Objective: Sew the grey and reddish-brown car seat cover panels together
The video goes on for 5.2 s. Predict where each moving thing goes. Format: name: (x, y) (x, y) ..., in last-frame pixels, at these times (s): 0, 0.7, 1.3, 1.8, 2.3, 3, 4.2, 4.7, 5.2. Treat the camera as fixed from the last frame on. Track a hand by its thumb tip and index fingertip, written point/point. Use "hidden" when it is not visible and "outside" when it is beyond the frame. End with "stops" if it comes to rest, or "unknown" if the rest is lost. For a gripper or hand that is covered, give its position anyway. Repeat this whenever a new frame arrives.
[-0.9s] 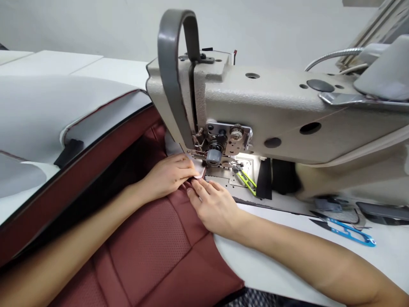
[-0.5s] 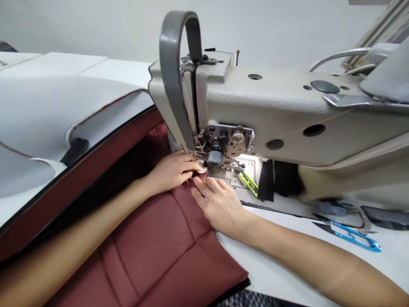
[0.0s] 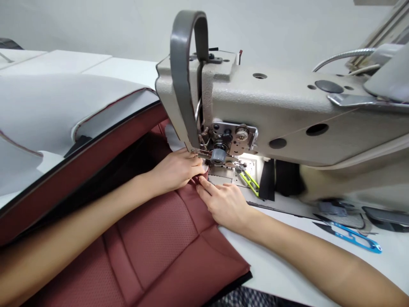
reddish-brown and grey seat cover with black trim: (128, 196) (130, 190) (135, 189) (133, 189) (130, 191) (123, 193) (128, 177) (108, 189) (118, 153)
left hand: (197, 170)/(202, 173) (199, 162)/(204, 166) (201, 166)/(208, 168) (197, 171)/(202, 173) (201, 170)/(208, 171) (192, 177)/(199, 182) (201, 171)/(204, 175) (194, 168)/(203, 166) (200, 176)/(202, 181)
right hand: (211, 199)/(198, 185) (211, 194)/(199, 185) (212, 187)/(201, 178) (211, 197)/(198, 189) (214, 186)/(200, 184) (215, 192)/(203, 192) (214, 186)/(207, 186) (216, 187)/(207, 186) (202, 192)/(199, 184)

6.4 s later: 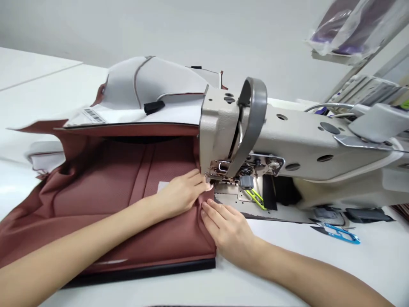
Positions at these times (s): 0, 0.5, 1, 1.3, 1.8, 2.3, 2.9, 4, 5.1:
reddish-brown and grey seat cover with black trim: (128, 166) (119, 167) (123, 165) (124, 161) (129, 158) (137, 151) (138, 148) (141, 144) (140, 135)
left hand: (198, 189)/(208, 190) (204, 196)/(208, 192) (200, 194)/(210, 194) (208, 197)/(208, 204) (201, 195)/(213, 189) (195, 192)/(205, 190) (203, 200)/(209, 196) (203, 194)/(208, 200) (205, 184)/(210, 184)
right hand: (211, 223)/(201, 212) (211, 220)/(203, 209) (193, 253)/(198, 212) (186, 245)/(198, 210) (203, 228)/(197, 208) (160, 281)/(160, 239) (152, 283)/(161, 230) (161, 247)/(170, 216) (215, 203)/(211, 191)

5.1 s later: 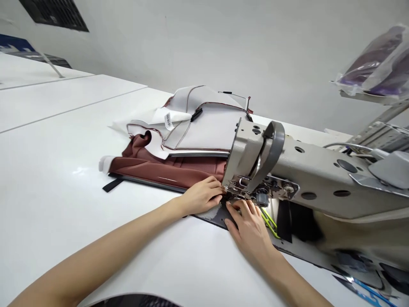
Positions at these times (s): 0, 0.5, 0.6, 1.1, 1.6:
reddish-brown and grey seat cover with black trim: (179, 145) (197, 149) (195, 147) (183, 147) (129, 171)
left hand: (222, 195)/(225, 196) (218, 209)/(222, 203) (214, 198)/(217, 190) (204, 157)/(198, 151) (132, 181)/(125, 173)

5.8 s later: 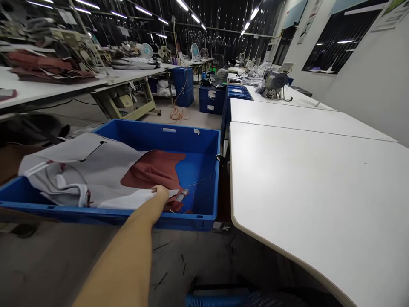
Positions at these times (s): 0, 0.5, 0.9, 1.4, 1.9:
grey and reddish-brown seat cover: hidden hidden (300, 150) outside outside

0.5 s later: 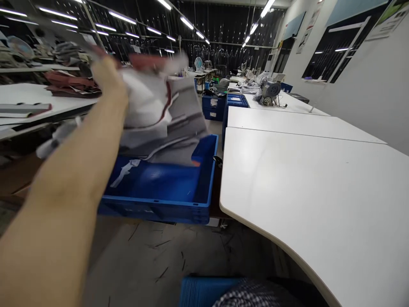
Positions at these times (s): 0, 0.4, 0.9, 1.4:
grey and reddish-brown seat cover: hidden (278, 149) (366, 200) (366, 200)

